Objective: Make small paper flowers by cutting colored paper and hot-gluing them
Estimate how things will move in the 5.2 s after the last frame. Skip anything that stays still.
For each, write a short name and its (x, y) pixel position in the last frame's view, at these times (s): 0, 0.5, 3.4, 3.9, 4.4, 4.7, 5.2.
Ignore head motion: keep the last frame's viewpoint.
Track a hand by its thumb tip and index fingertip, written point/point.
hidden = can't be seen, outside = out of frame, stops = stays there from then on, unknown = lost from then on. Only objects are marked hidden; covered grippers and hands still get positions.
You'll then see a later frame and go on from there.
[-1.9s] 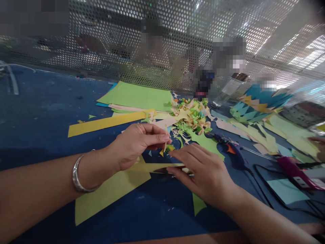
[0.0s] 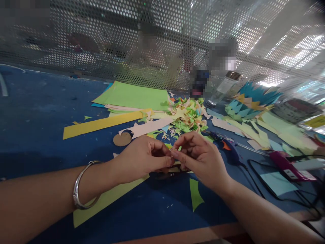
right hand: (173, 152)/(178, 147) (173, 152)/(178, 148) (178, 145)/(182, 148) (176, 148)/(180, 150) (177, 146)/(181, 149) (178, 145)/(180, 149) (175, 148)/(178, 150)

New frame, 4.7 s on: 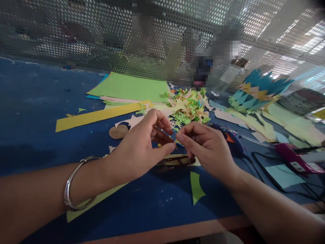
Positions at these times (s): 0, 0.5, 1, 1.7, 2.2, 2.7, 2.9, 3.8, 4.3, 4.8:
tiny yellow paper roll: (176, 141) (174, 142) (171, 136) (168, 134) (160, 125) (161, 128) (163, 132) (163, 142) (162, 146) (161, 150)
thin blue stick: hidden hidden hidden hidden hidden (175, 121) (172, 120) (175, 139) (174, 141) (173, 144)
left hand: (176, 146)/(169, 131) (176, 146)/(166, 130) (173, 145)/(165, 127) (171, 142)/(164, 125) (166, 130)/(154, 123) (166, 132)/(163, 127) (168, 138)/(165, 129) (170, 132)/(166, 138) (172, 138)/(168, 141) (170, 142)/(171, 143)
right hand: (177, 136)/(180, 140) (173, 139)/(177, 142) (180, 130)/(181, 136) (182, 130)/(183, 135) (183, 144)/(184, 145) (188, 136)/(190, 139) (188, 137)/(189, 139) (184, 144)/(185, 147) (185, 145)/(185, 148) (183, 148)/(182, 151)

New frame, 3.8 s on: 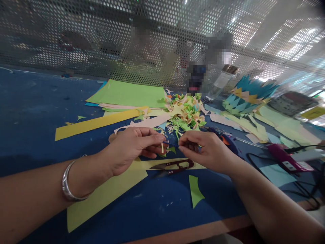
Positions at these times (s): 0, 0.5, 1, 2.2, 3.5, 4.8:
tiny yellow paper roll: (162, 148) (161, 151) (160, 155) (163, 158) (162, 154) (163, 147)
thin blue stick: (174, 144) (173, 146) (172, 149) (172, 152) (171, 152) (173, 149)
left hand: (168, 138)/(165, 144) (170, 144)/(167, 146) (169, 148)/(170, 148) (169, 157)/(174, 136) (167, 150)/(167, 147) (167, 152)/(164, 137)
right hand: (182, 148)/(183, 151) (183, 150)/(184, 152) (181, 153)/(181, 156) (182, 155)/(186, 160) (179, 155)/(182, 157) (180, 152)/(183, 155)

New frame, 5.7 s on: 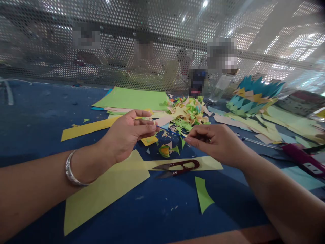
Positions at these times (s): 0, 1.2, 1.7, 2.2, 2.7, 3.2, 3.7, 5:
tiny yellow paper roll: (154, 124) (166, 142) (164, 141) (163, 137) (165, 139) (166, 142) (165, 145) (166, 145)
thin blue stick: (172, 132) (173, 142) hidden hidden hidden hidden hidden hidden
left hand: (159, 126)/(151, 115) (172, 145)/(166, 139) (170, 143)/(166, 138) (168, 138)/(164, 135) (170, 140)/(163, 136) (173, 144)/(163, 139) (171, 148)/(163, 137) (172, 149)/(168, 135)
right hand: (187, 139)/(193, 146) (180, 143)/(182, 148) (172, 140)/(176, 145) (169, 138)/(171, 143) (172, 141)/(172, 145) (172, 142)/(170, 143) (170, 144)/(167, 147) (173, 145)/(172, 148)

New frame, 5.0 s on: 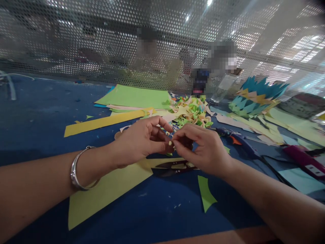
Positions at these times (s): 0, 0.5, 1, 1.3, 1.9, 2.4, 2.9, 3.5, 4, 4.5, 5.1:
small green and yellow paper flower: (168, 151) (168, 151) (168, 151) (168, 151) (168, 151) (168, 151) (168, 151) (168, 151) (168, 151) (173, 137) (172, 131)
left hand: (176, 147)/(172, 133) (176, 142)/(170, 133) (176, 149)/(168, 140) (174, 148)/(167, 141) (169, 149)/(167, 145) (178, 148)/(169, 140) (176, 141)/(169, 130) (165, 133)/(166, 119) (163, 131)/(165, 130) (174, 134)/(170, 131) (178, 135)/(175, 127)
right hand: (177, 143)/(176, 147) (177, 142)/(175, 145) (176, 144)/(172, 146) (176, 145)/(172, 147) (177, 147)/(176, 152) (179, 143)/(178, 147) (179, 141)/(178, 141) (177, 145)/(177, 146) (175, 146)/(175, 149) (181, 136)/(182, 140) (179, 139)/(180, 137)

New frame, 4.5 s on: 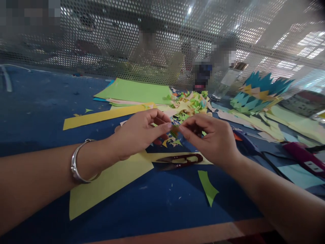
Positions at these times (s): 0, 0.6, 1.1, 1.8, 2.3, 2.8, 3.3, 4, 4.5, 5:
small green and yellow paper flower: (174, 130) (174, 124) (171, 126) (174, 128) (174, 128) (174, 129) (176, 131) (176, 134) (171, 144) (171, 144)
left hand: (176, 127)/(171, 125) (180, 127)/(177, 120) (177, 129)/(175, 123) (179, 128)/(175, 126) (178, 131)/(175, 126) (177, 132)/(175, 127) (176, 133)/(174, 122) (177, 131)/(173, 132) (170, 141)/(171, 137) (173, 129)/(170, 126)
right hand: (182, 130)/(183, 134) (181, 132)/(182, 130) (177, 133)/(178, 129) (175, 135)/(176, 133) (175, 135)/(176, 133) (179, 134)/(179, 134) (181, 133)/(180, 133) (181, 137)/(179, 136) (177, 145)/(170, 137) (178, 148)/(173, 144)

